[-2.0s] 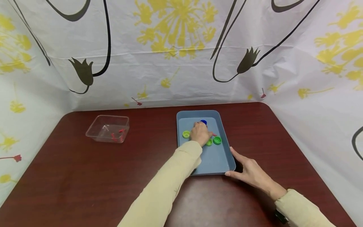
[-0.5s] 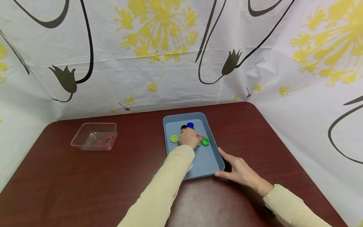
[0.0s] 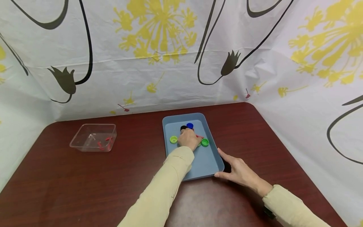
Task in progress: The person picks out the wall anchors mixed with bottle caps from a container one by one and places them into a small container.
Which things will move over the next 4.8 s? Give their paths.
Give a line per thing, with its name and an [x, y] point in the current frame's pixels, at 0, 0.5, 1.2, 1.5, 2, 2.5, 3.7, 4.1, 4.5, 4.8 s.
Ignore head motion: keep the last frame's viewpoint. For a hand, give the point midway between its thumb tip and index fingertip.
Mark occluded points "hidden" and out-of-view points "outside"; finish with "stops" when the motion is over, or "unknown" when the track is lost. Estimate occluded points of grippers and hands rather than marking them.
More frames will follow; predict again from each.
red wall anchor: hidden hidden [168, 125] [126, 125] [97, 134] hidden hidden hidden hidden hidden
left hand: [199, 136] [200, 137] [174, 126] [133, 126] [100, 136] [99, 136] [189, 129] [194, 131] stops

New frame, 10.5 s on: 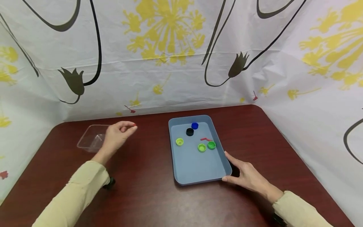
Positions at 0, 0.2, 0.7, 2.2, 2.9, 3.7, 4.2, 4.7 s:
red wall anchor: [134, 125] [120, 127] [109, 136] hidden hidden hidden hidden hidden
red wall anchor: [203, 139] [203, 139] [203, 139] [203, 139] [203, 139] [203, 138] [202, 134] [190, 127]
left hand: [140, 126] [123, 128] [112, 137] [200, 135] [206, 139] [207, 141] [206, 139] [194, 130]

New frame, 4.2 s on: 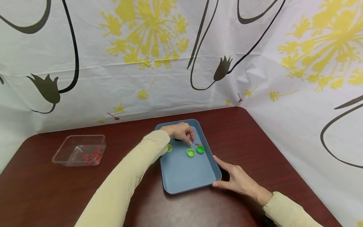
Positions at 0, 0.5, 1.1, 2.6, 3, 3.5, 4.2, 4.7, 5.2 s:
red wall anchor: [191, 139] [179, 132] [123, 132] hidden hidden hidden hidden hidden hidden
left hand: [196, 143] [183, 134] [127, 133] [163, 134] [178, 135] [196, 137] [196, 142] [198, 144] [197, 145]

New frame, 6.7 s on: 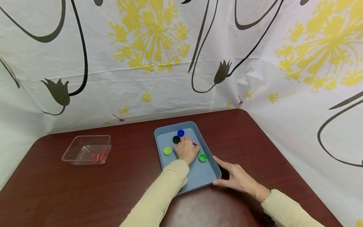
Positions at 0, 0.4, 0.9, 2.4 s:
red wall anchor: [195, 144] [197, 143] [196, 135] [93, 143]
left hand: [197, 145] [199, 144] [199, 137] [98, 144]

